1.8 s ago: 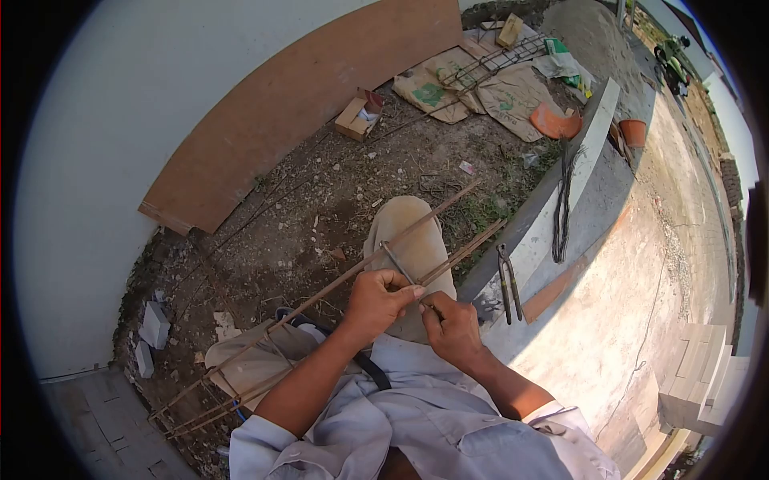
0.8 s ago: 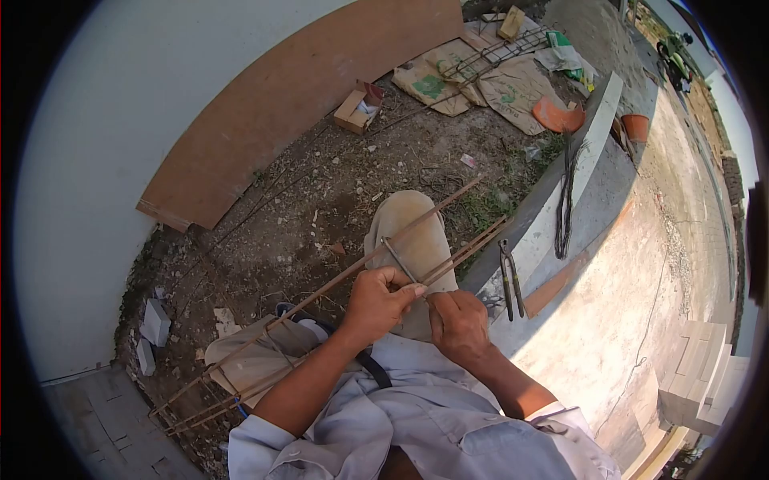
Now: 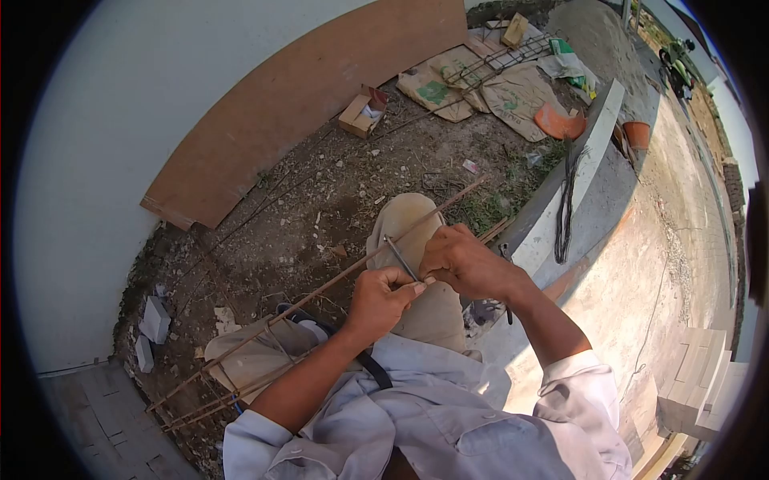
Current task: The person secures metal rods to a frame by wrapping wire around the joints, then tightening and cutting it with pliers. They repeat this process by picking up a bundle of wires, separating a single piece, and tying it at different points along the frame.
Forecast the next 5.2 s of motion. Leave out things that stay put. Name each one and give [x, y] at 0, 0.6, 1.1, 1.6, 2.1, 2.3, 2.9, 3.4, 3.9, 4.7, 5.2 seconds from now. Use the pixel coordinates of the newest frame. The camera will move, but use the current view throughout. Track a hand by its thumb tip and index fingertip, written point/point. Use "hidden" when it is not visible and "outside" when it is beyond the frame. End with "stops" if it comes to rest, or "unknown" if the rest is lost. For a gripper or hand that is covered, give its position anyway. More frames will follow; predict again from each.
long-handled cutting pliers: [506, 256] [506, 256] [506, 256] [506, 256] [506, 256] [506, 256] [506, 256] [506, 256] [506, 256] [516, 279] [471, 319]
short piece of tie wire: [428, 280] [425, 276] [429, 288] [427, 289] [420, 297] [417, 298] [420, 293] [426, 290] [438, 288] [426, 288] [428, 290]
left hand: [420, 288]/[414, 293] [427, 293]/[415, 293] [426, 294]/[415, 293] [422, 294]/[411, 291] [406, 304]/[413, 287] [399, 306]/[413, 289] [398, 303]/[416, 293] [419, 287]/[421, 285] [421, 284]/[419, 298] [423, 281]/[420, 297] [426, 280]/[419, 295]
right hand: [434, 281]/[432, 281] [429, 274]/[419, 265] [448, 296]/[433, 279] [440, 308]/[443, 292] [425, 305]/[430, 300] [416, 305]/[428, 298] [420, 297]/[431, 301] [429, 293]/[432, 306] [447, 288]/[443, 297] [503, 301]/[508, 300] [496, 353]/[496, 312]

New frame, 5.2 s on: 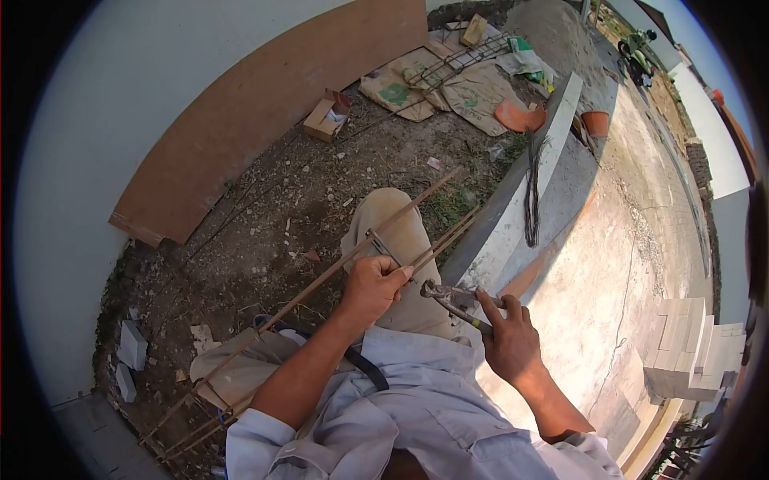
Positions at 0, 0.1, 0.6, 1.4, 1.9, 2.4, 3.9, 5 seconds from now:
rusty rebar frame: [315, 310] [312, 312] [298, 323] [300, 322] [307, 317] [303, 324] [303, 324] [321, 303]
long-handled cutting pliers: [459, 301] [459, 303] [454, 302] [449, 314] [437, 317] [455, 327] [474, 328] [488, 257]
left hand: [412, 268]/[406, 283] [411, 268]/[405, 284] [411, 267]/[403, 282] [411, 270]/[405, 285] [409, 273]/[402, 287] [419, 308]/[420, 290] [466, 310]/[470, 297] [369, 320]/[356, 243]
right hand: [488, 331]/[483, 291] [488, 332]/[483, 289] [480, 328]/[482, 286] [454, 360]/[477, 328] [434, 362]/[451, 343] [463, 368]/[471, 353] [467, 356]/[474, 334] [485, 278]/[501, 259]

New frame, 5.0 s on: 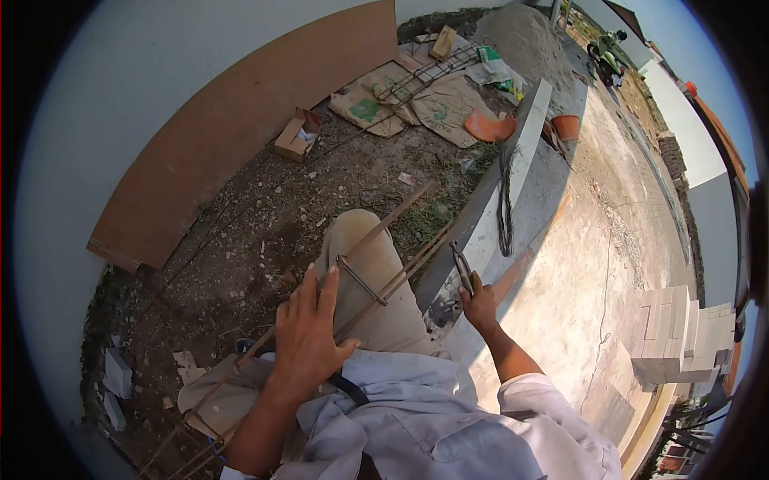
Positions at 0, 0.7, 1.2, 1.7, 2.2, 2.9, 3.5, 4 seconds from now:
rusty rebar frame: [300, 330] [311, 317] [314, 315] [283, 341] stops
bundle of tie wires: [505, 200] [505, 200] [508, 197] [533, 130] [126, 269] [89, 334] [113, 329] [115, 336]
left hand: [349, 343]/[331, 270] [366, 325]/[350, 253] [370, 327]/[355, 252] [398, 290]/[357, 210] [209, 300]/[203, 251] [179, 366]/[150, 314] [204, 346]/[185, 301] [212, 356]/[187, 310]
right hand: [462, 291]/[476, 271] [509, 250]/[509, 255] [499, 241]/[514, 239] [530, 210]/[520, 204] [263, 350]/[255, 316] [214, 356]/[226, 355] [244, 369]/[252, 363] [251, 361]/[261, 359]

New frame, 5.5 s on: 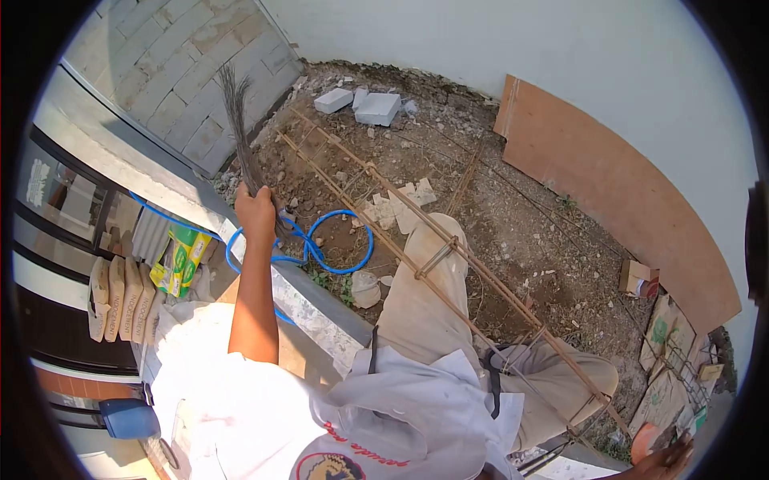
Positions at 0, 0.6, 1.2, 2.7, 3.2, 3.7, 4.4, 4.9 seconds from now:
bundle of tie wires: [244, 150] [290, 293] [316, 283] stops
long folded tie wire strand: hidden hidden [682, 194] [578, 318] [585, 303] [596, 366] [594, 354] [593, 359]
left hand: [264, 190]/[263, 180] [309, 331]/[294, 317] [391, 239]/[390, 227] [586, 247]/[592, 254] [582, 228]/[592, 245] [594, 347]/[586, 361] [578, 366]/[568, 374] [580, 362]/[571, 374]

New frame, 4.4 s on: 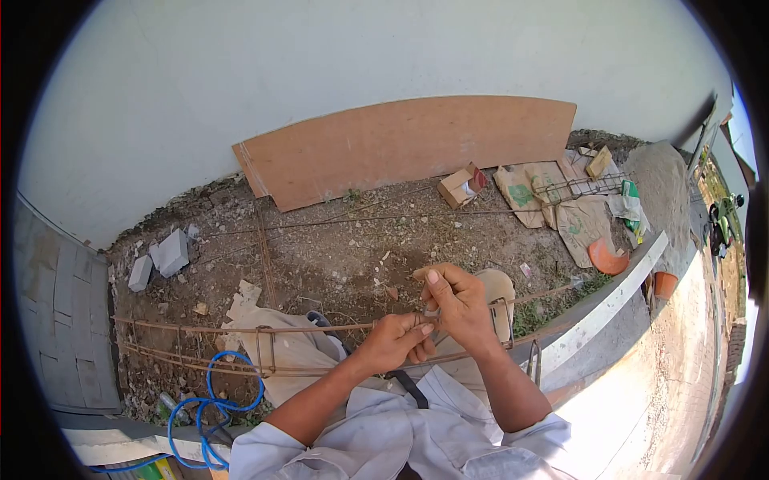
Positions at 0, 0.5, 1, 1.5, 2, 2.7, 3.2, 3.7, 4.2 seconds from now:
long folded tie wire strand: [425, 307] [434, 308] [427, 307] [426, 312] [382, 310] [378, 254] [393, 282] [387, 287] [387, 270]
left hand: [429, 324]/[434, 332] [427, 320]/[436, 330] [425, 331]/[437, 333] [428, 334]/[438, 336] [367, 275]/[387, 277] [387, 272]/[410, 274] [360, 259]/[379, 254] [338, 251]/[356, 250] [334, 243]/[353, 240]
right hand: [425, 274]/[417, 283] [434, 280]/[428, 276] [424, 279]/[420, 284] [422, 285]/[418, 288] [419, 347]/[417, 332] [441, 325]/[441, 319] [446, 332]/[445, 320] [466, 322]/[469, 317] [493, 295]/[496, 295]

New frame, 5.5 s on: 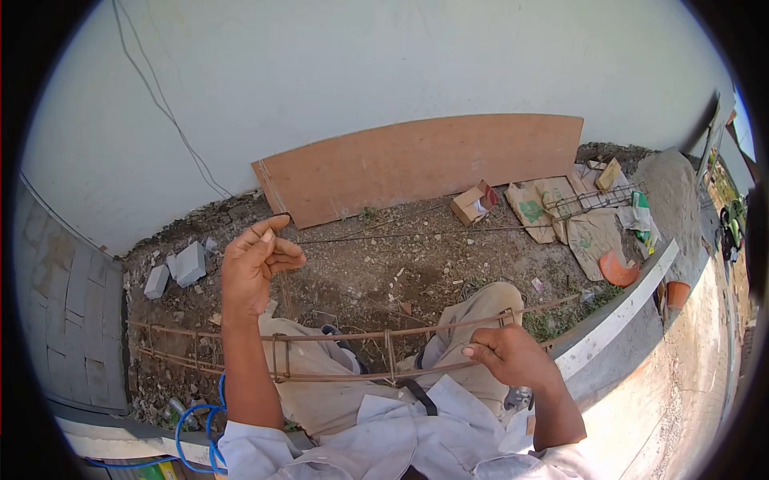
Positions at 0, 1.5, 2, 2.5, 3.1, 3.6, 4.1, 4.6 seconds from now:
long folded tie wire strand: [258, 223] hidden hidden [210, 214] [231, 244] [131, 179] [307, 214] [320, 255]

